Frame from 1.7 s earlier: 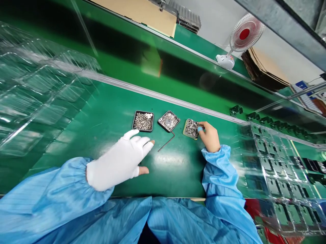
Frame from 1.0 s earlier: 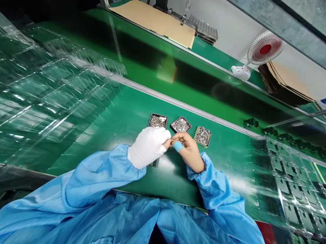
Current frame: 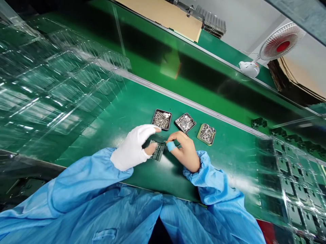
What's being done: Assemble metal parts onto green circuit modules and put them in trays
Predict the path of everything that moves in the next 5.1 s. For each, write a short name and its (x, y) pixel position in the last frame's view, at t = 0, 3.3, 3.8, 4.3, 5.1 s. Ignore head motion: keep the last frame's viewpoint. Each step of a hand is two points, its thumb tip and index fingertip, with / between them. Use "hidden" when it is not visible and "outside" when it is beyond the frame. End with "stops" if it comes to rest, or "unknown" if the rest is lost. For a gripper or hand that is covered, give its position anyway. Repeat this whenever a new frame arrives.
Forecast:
green circuit module: hidden hidden outside (8, 58) (154, 148)

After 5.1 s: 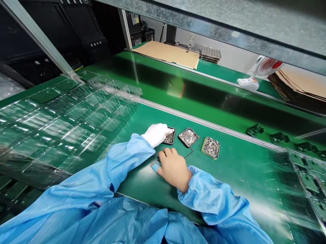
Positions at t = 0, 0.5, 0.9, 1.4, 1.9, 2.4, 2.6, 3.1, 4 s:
green circuit module: (159, 161) (164, 165) (164, 165) (164, 165) (164, 165) (162, 167) (163, 168) (164, 163) (168, 163)
left hand: (167, 133)/(167, 134) (168, 136)/(167, 137) (171, 132)/(167, 136) (175, 148)/(171, 151) (166, 166)/(165, 144) (164, 170)/(166, 158) (163, 172)/(166, 160) (163, 162)/(168, 156) (165, 162)/(165, 148)
right hand: (156, 165)/(160, 159) (171, 162)/(171, 160) (177, 145)/(173, 142) (173, 151)/(171, 153) (179, 152)/(178, 155) (170, 164)/(168, 166) (169, 163)/(169, 165) (170, 163)/(169, 164) (193, 139)/(188, 140)

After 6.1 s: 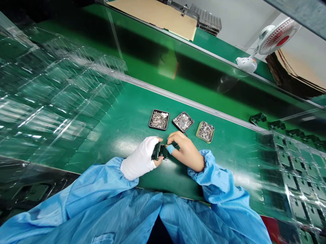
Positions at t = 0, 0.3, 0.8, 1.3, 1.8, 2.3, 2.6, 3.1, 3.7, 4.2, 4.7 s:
green circuit module: (160, 151) (160, 153) (163, 148) (160, 151) (161, 151) (161, 153) (162, 153) (162, 152) (162, 148) (169, 147) (173, 155)
L-shaped metal hex key: (184, 138) (184, 138) (184, 138) (172, 148) (170, 147) (170, 148) (170, 148) (171, 147) (189, 134) stops
left hand: (160, 155)/(162, 141) (158, 148)/(160, 146) (158, 144)/(157, 131) (157, 157)/(158, 143) (158, 159)/(159, 144) (157, 160)/(158, 145) (157, 160)/(158, 145) (157, 160)/(158, 145) (160, 162)/(158, 138) (162, 154)/(167, 139) (167, 147)/(165, 142)
right hand: (170, 146)/(167, 147) (167, 148)/(163, 148) (175, 144)/(171, 144) (177, 151)/(172, 151) (174, 151)/(171, 152) (178, 153)/(172, 153) (179, 153)/(172, 153) (178, 155)/(172, 155) (168, 149)/(171, 150) (213, 129)/(206, 124) (209, 127)/(206, 127)

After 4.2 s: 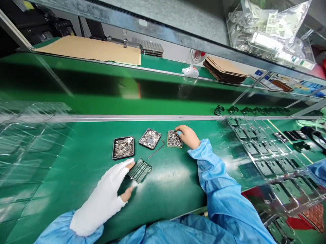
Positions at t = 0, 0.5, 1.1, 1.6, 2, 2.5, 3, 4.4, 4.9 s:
green circuit module: (139, 171) (145, 177) (145, 177) (145, 177) (145, 176) (145, 177) (145, 178) hidden hidden
left hand: (134, 182)/(135, 163) (133, 173)/(133, 167) (135, 162)/(137, 166) (141, 167)/(145, 160) (143, 169)/(148, 164) (143, 171)/(148, 166) (143, 170)/(147, 167) outside unknown
right hand: (181, 132)/(174, 130) (174, 132)/(172, 134) (148, 168)/(137, 164) (150, 167)/(150, 169) (148, 168)/(147, 169) stops

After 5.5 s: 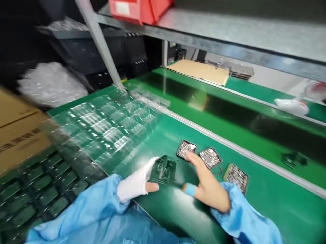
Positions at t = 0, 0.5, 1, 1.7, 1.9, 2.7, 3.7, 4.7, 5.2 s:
green circuit module: (165, 170) (183, 191) (183, 191) (183, 191) (183, 191) (184, 195) (186, 190) (187, 188) (189, 190)
left hand: (159, 190)/(165, 160) (186, 150)/(185, 152) (188, 146)/(187, 150) (188, 164)/(187, 164) (179, 200)/(186, 172) (187, 203)/(188, 186) (186, 187)/(191, 182) (186, 198)/(189, 175) (186, 176)/(186, 167)
right hand: (187, 189)/(190, 158) (187, 214)/(188, 179) (199, 193)/(197, 175) (204, 174)/(200, 176) (216, 180)/(215, 183) (193, 193)/(192, 194) (192, 191)/(191, 192) (213, 161)/(209, 162) (213, 161)/(209, 162)

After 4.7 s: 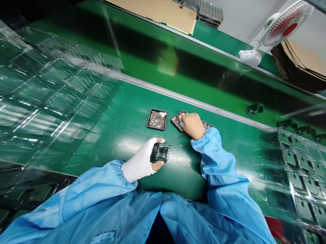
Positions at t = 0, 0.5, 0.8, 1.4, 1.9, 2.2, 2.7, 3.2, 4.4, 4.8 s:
left hand: (162, 160)/(162, 140) (156, 143)/(157, 134) (156, 141)/(157, 134) (161, 131)/(165, 130) (170, 123)/(172, 122) (173, 126)/(175, 126) (167, 138)/(165, 141) (163, 157)/(165, 144) (156, 156)/(157, 141) (150, 157)/(152, 141)
right hand: (185, 122)/(181, 123) (185, 122)/(181, 124) (184, 121)/(178, 121) (183, 122)/(181, 123) (189, 124)/(187, 124) (183, 125)/(181, 127) (174, 140)/(174, 142) (168, 148)/(167, 151) (179, 141)/(174, 140) (182, 141)/(176, 142)

